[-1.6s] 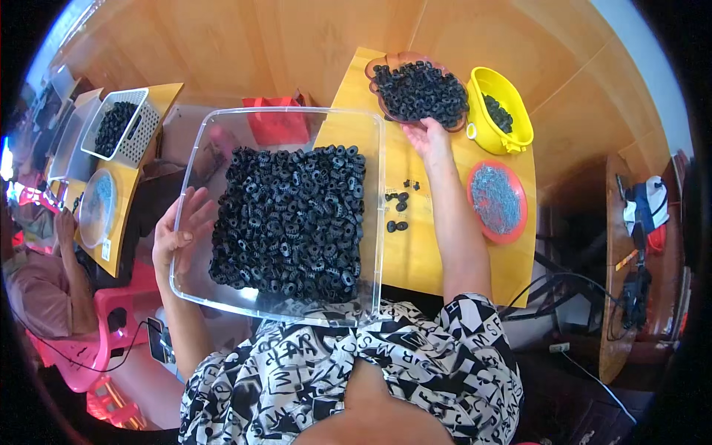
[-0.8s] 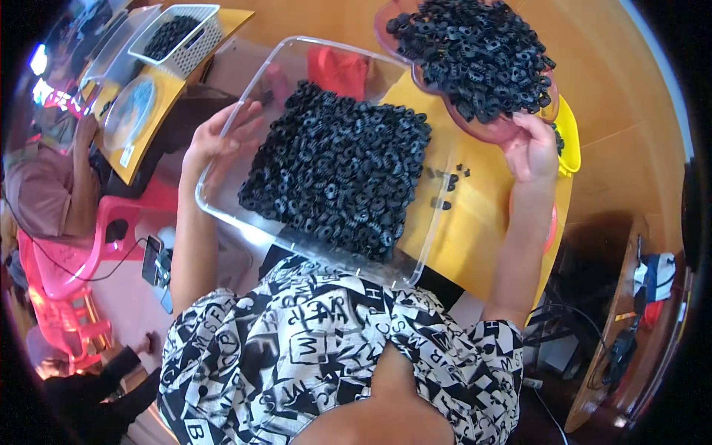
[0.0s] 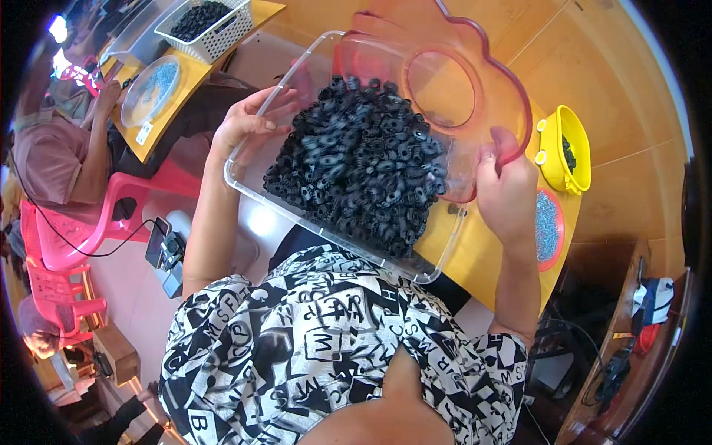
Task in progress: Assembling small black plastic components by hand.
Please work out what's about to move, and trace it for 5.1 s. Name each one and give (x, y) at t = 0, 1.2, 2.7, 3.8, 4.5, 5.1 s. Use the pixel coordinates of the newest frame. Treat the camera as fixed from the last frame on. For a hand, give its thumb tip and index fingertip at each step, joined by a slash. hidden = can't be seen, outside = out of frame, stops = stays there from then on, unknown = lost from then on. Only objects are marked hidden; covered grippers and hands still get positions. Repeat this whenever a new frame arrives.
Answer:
clear plastic bin of black parts: (354, 161) (333, 144) (346, 144) (394, 92) (462, 79) (468, 80)
translucent pink scalloped bowl: (436, 95) (577, 251) (644, 285) stops
left hand: (270, 126)/(287, 89) (223, 129)/(242, 91) (221, 134)/(242, 94) (295, 50)/(317, 28) (404, 23)/(415, 15) (382, 23)/(391, 29)
right hand: (489, 153)/(491, 133) (561, 298)/(564, 288) (555, 159)/(553, 151) (495, 90)/(495, 86) (510, 168)/(507, 162) (472, 174)/(476, 163)

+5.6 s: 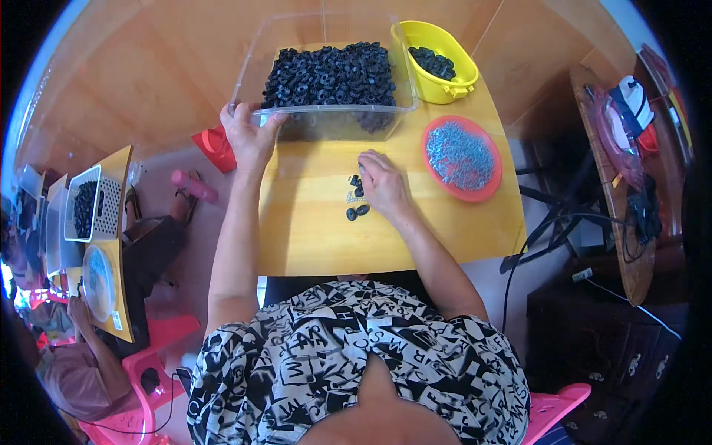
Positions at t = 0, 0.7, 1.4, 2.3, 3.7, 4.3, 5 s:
black oval plastic piece: hidden (389, 148) (374, 153) hidden hidden hidden hidden
left hand: (284, 117)/(257, 106) (305, 142)/(274, 116) (355, 202)/(343, 167) (343, 193)/(346, 187) (321, 193)/(325, 181) (314, 193)/(313, 180) (321, 197)/(322, 187)
right hand: (365, 170)/(363, 160) (390, 152)/(387, 141) (377, 159)/(374, 148) (372, 167)/(365, 161) (370, 190)/(367, 184) (354, 185)/(354, 181) (333, 200)/(331, 190)

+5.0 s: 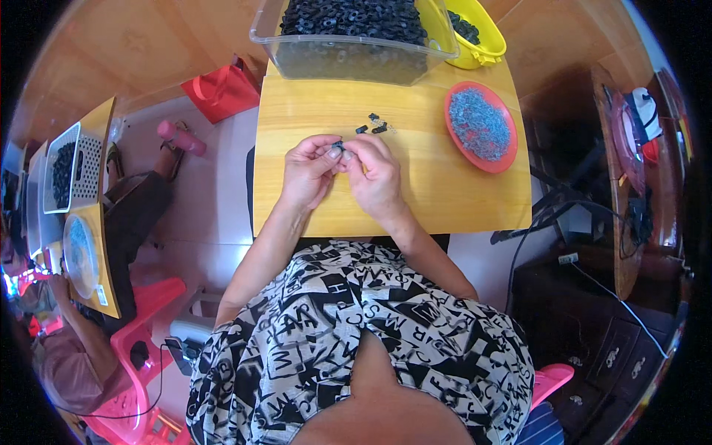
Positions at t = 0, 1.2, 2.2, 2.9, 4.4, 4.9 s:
black oval plastic piece: (338, 147) (320, 134) (339, 146) (342, 153) hidden hidden
small black plastic insert: (380, 129) (378, 129) (346, 147) (347, 154) hidden hidden
left hand: (336, 152)/(338, 141) (313, 141)/(318, 127) (335, 150)/(339, 139) (337, 155)/(339, 146) outside outside
right hand: (352, 156)/(351, 144) (385, 135)/(379, 125) (351, 147)/(348, 141) (350, 154)/(352, 151) outside outside/(339, 0)

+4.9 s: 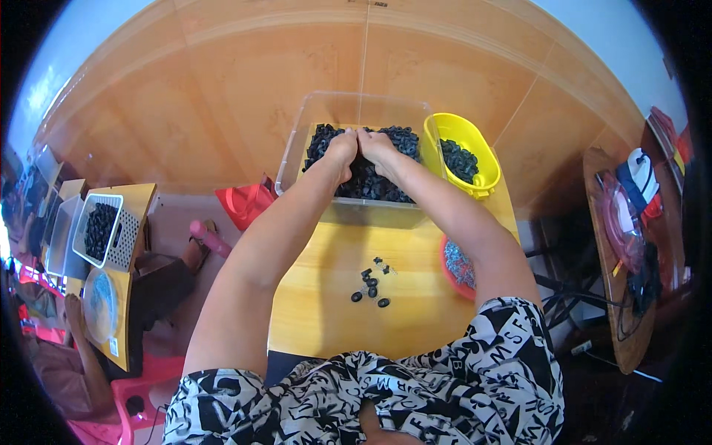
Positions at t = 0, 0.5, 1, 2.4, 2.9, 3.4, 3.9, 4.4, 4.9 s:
double handful of black plastic parts: (358, 161) (384, 151) (371, 266) (350, 279) (356, 279) (356, 279) (373, 272) (362, 270) (367, 271)
left hand: (349, 130)/(356, 139) (373, 119)/(384, 123) (365, 240)/(373, 239) (322, 252)/(335, 242) (295, 247)/(316, 238) (319, 263)/(325, 247) (370, 279)/(374, 257) (320, 277)/(318, 254) (353, 314)/(343, 273)
right hand: (358, 128)/(356, 143) (390, 119)/(385, 120) (380, 239)/(376, 234) (368, 257)/(369, 252) (385, 249)/(380, 249) (408, 256)/(405, 250) (398, 277)/(398, 259) (373, 275)/(375, 249) (400, 272)/(405, 249)

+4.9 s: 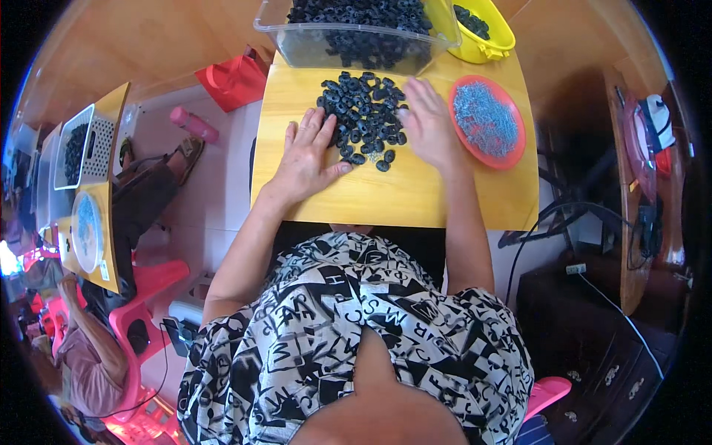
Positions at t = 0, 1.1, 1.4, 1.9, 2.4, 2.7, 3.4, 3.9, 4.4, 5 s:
double handful of black plastic parts: (362, 111) (366, 105) (363, 99) (359, 91) stops
handful of black plastic parts: hidden hidden hidden hidden hidden hidden hidden hidden (354, 11) outside
left hand: (346, 170)/(333, 119) (369, 163)/(369, 134) (354, 138)/(351, 112) (353, 140)/(347, 115) (345, 148)/(339, 131) (356, 141)/(345, 120) (350, 137)/(340, 120) stops
right hand: (401, 118)/(407, 92) (398, 163)/(408, 140) (396, 133)/(400, 112) (345, 130)/(335, 90) (280, 151)/(228, 147) (345, 6)/outside outside outside (356, 29)/(342, 2) outside

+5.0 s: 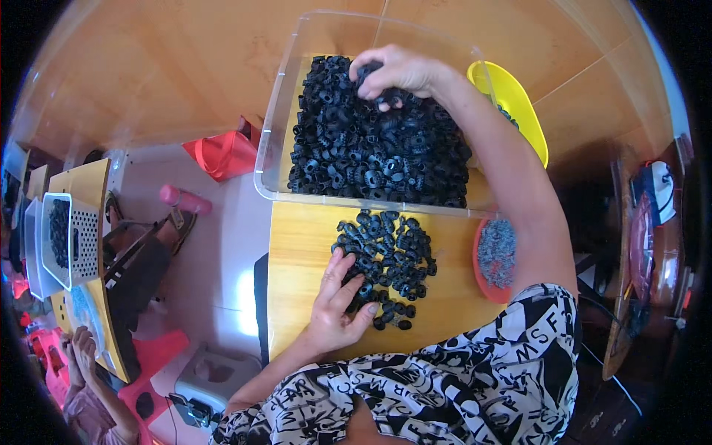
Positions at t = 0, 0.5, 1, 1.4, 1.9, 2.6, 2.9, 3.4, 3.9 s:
handful of black plastic parts: (378, 83) (417, 68) hidden hidden hidden hidden hidden hidden hidden
handful of black plastic parts: hidden hidden hidden (369, 112) (382, 101) (399, 74) (400, 78) (400, 84) hidden
right hand: (364, 95)/(356, 85) (403, 57)/(397, 58) (386, 116)/(379, 96) (369, 145)/(352, 86) (366, 106)/(352, 97) (386, 55)/(374, 67) (382, 65)/(375, 70) (383, 62)/(375, 75) (460, 140)/(471, 99)

